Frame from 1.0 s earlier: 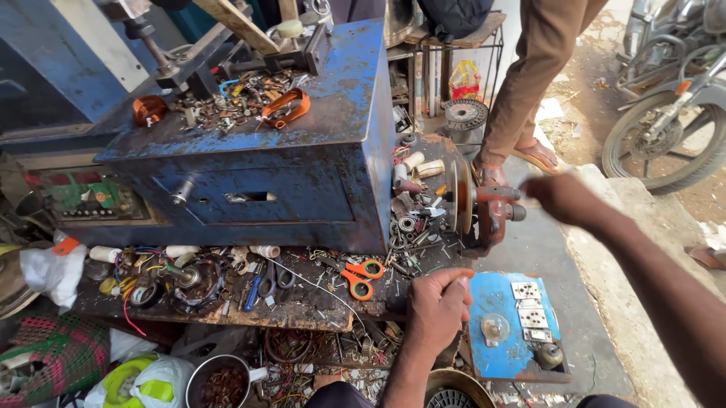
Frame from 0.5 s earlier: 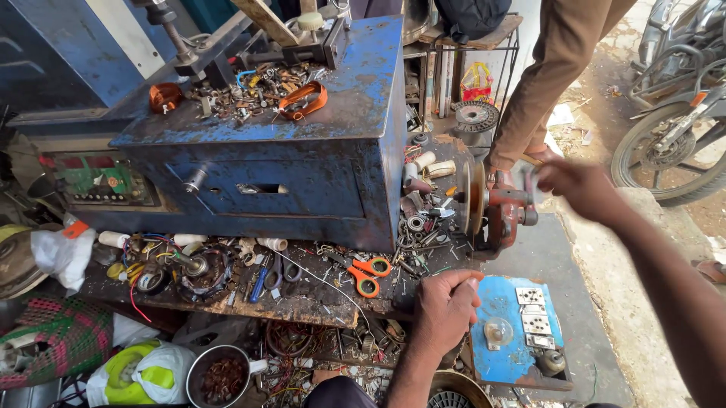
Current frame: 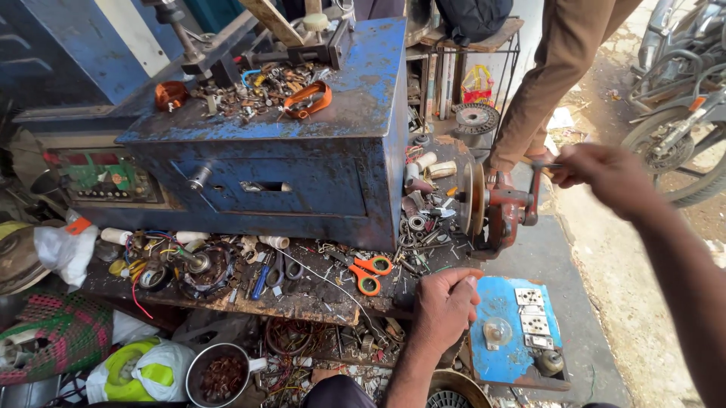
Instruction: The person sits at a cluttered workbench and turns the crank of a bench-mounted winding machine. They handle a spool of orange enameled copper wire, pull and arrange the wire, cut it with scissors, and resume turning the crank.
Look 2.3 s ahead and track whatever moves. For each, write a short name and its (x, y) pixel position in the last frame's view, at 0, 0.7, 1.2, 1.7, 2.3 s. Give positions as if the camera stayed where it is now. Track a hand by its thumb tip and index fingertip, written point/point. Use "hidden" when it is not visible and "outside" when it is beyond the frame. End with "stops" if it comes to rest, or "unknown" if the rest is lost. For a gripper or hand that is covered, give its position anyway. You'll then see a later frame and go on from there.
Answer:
winding machine crank handle: (534, 188) (527, 236) (524, 228) (530, 219) (530, 188)
right hand: (564, 154)/(558, 172) (539, 252)/(529, 264) (530, 237)/(528, 244) (526, 233)/(537, 231) (551, 162)/(547, 167)

